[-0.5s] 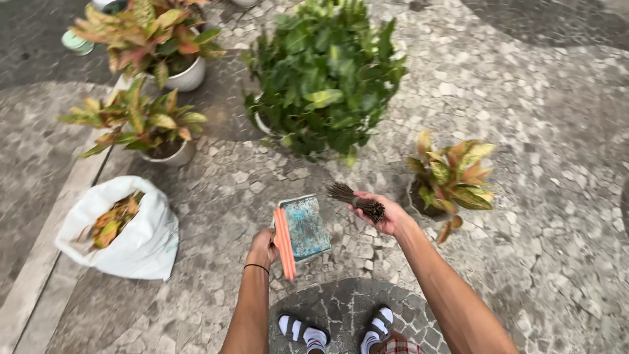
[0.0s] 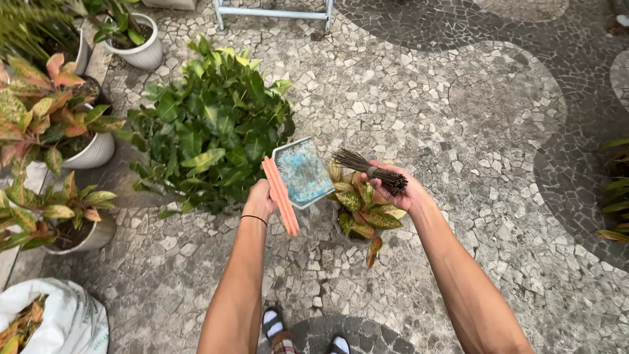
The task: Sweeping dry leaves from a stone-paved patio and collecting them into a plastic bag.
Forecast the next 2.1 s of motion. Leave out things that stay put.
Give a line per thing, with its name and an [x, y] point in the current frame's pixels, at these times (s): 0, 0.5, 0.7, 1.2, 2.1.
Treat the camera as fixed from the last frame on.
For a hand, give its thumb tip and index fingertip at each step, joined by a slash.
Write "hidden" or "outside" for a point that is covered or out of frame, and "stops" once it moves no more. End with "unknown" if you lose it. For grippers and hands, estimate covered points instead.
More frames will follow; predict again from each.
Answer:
blue dustpan with long orange-grip handle: [297, 177] [337, 82] [343, 60] [365, 50] [360, 38]
brown stick broom: [374, 172] [389, 63] [386, 42] [385, 35] [363, 34]
left hand: [273, 177]/[278, 174] [318, 71]/[323, 68] [322, 50]/[324, 55] [353, 47]/[355, 49] [323, 11]/[330, 20]
right hand: [380, 165]/[370, 163] [394, 56]/[390, 58] [393, 34]/[389, 36] [379, 36]/[382, 40] [347, 42]/[344, 43]

